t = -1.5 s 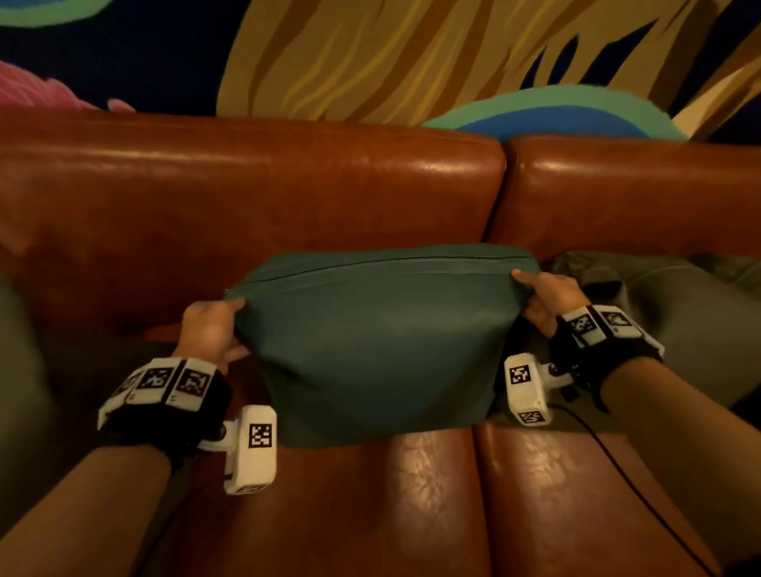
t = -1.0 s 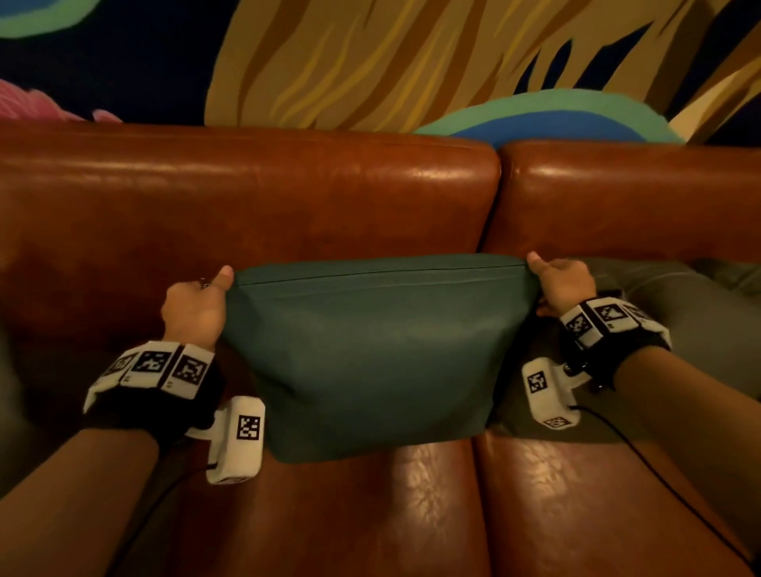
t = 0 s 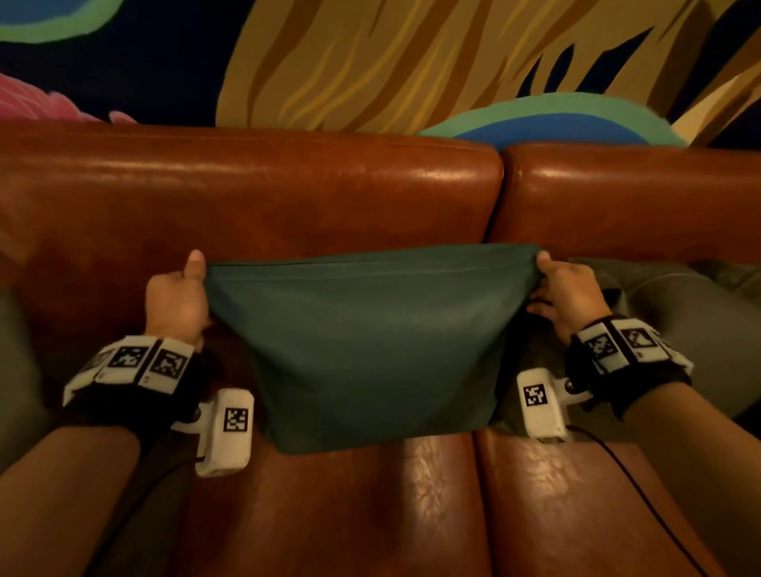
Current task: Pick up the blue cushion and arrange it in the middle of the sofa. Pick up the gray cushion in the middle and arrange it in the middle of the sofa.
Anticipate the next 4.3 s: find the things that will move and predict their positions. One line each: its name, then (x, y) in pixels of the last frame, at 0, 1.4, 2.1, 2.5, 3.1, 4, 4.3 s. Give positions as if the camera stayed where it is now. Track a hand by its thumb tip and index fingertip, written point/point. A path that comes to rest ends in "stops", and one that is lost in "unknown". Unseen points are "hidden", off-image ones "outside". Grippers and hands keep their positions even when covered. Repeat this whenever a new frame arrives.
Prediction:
blue cushion: (375, 345) (330, 351) stops
gray zippered cushion: (690, 327) (740, 346) (716, 336) (647, 313) (651, 309) (690, 317) (670, 324)
left hand: (197, 250)/(212, 281) (649, 317)/(626, 304) (705, 382)/(719, 345) (643, 330)/(633, 291) (628, 306)/(616, 265) (636, 326)/(602, 302) (576, 239)/(554, 251)
right hand: (537, 259)/(525, 271) (669, 380)/(655, 351) (743, 357)/(737, 317) (660, 316)/(646, 284) (673, 289)/(676, 252) (747, 312)/(726, 293) outside

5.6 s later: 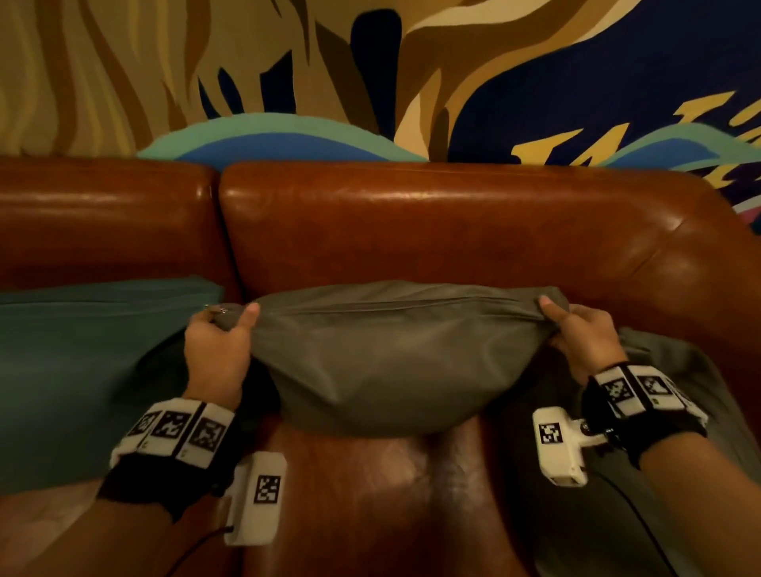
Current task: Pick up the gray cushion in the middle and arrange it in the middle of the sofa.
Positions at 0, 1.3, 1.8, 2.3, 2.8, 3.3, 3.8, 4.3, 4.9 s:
gray zippered cushion: (390, 355) (371, 354) (377, 350) (374, 347) (370, 343) (368, 342) (372, 339) stops
left hand: (252, 298)/(230, 304) (236, 314)/(220, 314) (252, 333)/(223, 310) (248, 304)/(229, 305) (225, 297)/(230, 307) (206, 294)/(224, 307) (232, 274)/(224, 300) (231, 291)/(244, 311) (233, 296)/(237, 330)
right hand: (540, 296)/(537, 307) (438, 324)/(446, 298) (330, 345)/(331, 312) (332, 340)/(317, 307) (511, 262)/(509, 289) (527, 287)/(519, 301) (519, 266)/(514, 288) (526, 286)/(515, 299) (529, 286)/(521, 304)

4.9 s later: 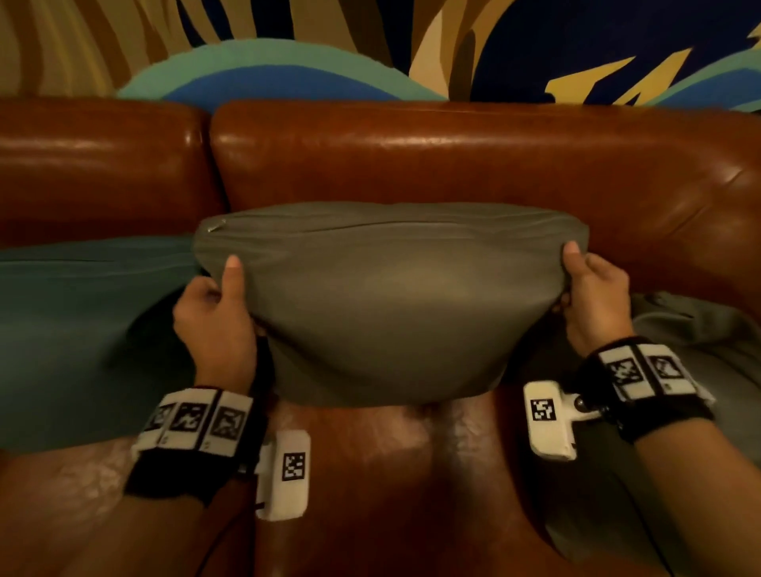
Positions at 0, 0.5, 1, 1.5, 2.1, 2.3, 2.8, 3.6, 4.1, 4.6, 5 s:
gray zippered cushion: (390, 301) (384, 314) (384, 317) (386, 325) (379, 324) (377, 323) (381, 314) (389, 313) (392, 305) (388, 307) (395, 316)
left hand: (228, 255)/(235, 293) (241, 279)/(251, 315) (226, 208)/(242, 260) (216, 239)/(233, 283) (204, 241)/(231, 283) (208, 241)/(236, 289) (209, 228)/(225, 252) (258, 263)/(243, 275) (362, 314)/(360, 272) (361, 287)/(358, 249) (257, 211)/(236, 229)
right hand: (561, 245)/(552, 265) (531, 263)/(531, 293) (536, 197)/(533, 219) (557, 243)/(559, 259) (430, 263)/(432, 235) (511, 254)/(526, 239) (554, 247)/(541, 245) (519, 269)/(530, 272) (460, 281)/(471, 245) (423, 266)/(425, 232) (367, 231)/(367, 211)

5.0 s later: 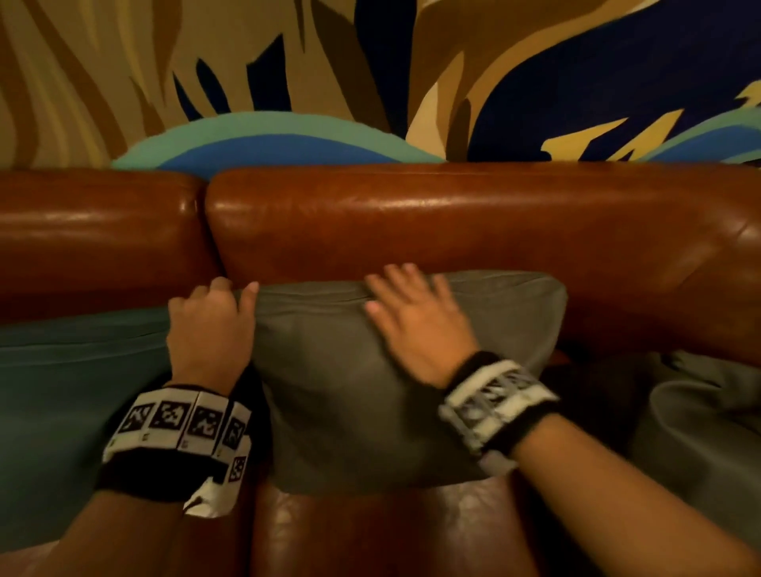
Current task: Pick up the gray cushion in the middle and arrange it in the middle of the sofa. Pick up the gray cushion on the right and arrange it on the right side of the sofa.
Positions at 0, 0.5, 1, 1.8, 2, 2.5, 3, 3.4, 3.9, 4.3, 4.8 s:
gray zippered cushion: (398, 378) (388, 392) (387, 396) (389, 392) (390, 389) (388, 379) (382, 354) stops
gray zippered cushion: (678, 452) (678, 452) (678, 452) (678, 452) (678, 452) (678, 452) (678, 452) (678, 452) (662, 495) (659, 496) (667, 493)
left hand: (252, 284)/(230, 301) (254, 317)/(226, 306) (203, 325)/(234, 355) (195, 325)/(224, 347) (213, 323)/(239, 343) (233, 343)/(237, 332) (192, 410)/(227, 430) outside outside outside (723, 524)/outside
right hand: (368, 305)/(367, 279) (518, 311)/(536, 304) (562, 294)/(564, 312) (583, 301)/(561, 332) (564, 316)/(542, 338) (565, 316)/(544, 314) (615, 407)/(597, 423) outside outside outside (694, 536)/(738, 503)

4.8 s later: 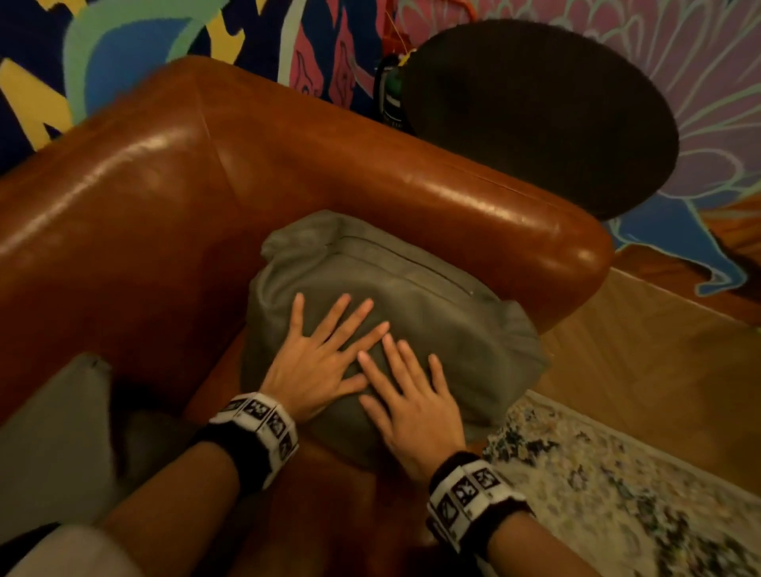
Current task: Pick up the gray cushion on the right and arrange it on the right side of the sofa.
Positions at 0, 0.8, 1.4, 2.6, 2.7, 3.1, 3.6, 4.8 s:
gray zippered cushion: (386, 339) (389, 330) (388, 337) (381, 352) (390, 355) (393, 358) (386, 347) (392, 361)
left hand: (371, 371)/(384, 315) (373, 316)/(379, 256) (339, 341)/(302, 292) (255, 202)/(252, 230) (264, 220)/(261, 245) (263, 260)/(263, 274) (361, 382)/(378, 333) (270, 200)/(249, 201)
right hand: (365, 400)/(365, 348) (420, 313)/(435, 276) (361, 420)/(425, 349) (593, 351)/(575, 370) (597, 356)/(583, 376) (576, 392)/(545, 404) (364, 374)/(379, 317) (586, 341)/(587, 349)

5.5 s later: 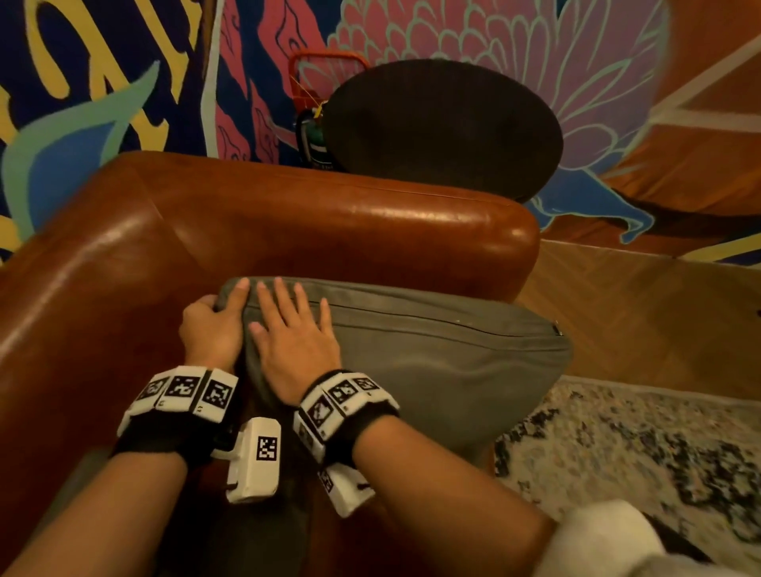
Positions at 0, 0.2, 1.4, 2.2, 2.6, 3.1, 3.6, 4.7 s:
gray zippered cushion: (392, 375) (378, 380) stops
left hand: (241, 279)/(241, 306) (247, 282)/(238, 313) (217, 299)/(232, 320) (237, 290)/(235, 308) (251, 269)/(246, 290) (242, 270)/(242, 308) (236, 280)/(232, 298) (234, 268)/(231, 305)
right hand: (255, 323)/(263, 286) (360, 321)/(361, 286) (543, 334)/(526, 337) (523, 345)/(539, 349) (369, 305)/(372, 282) (535, 305)/(554, 346) (530, 321)/(537, 349) (541, 308)/(540, 337)

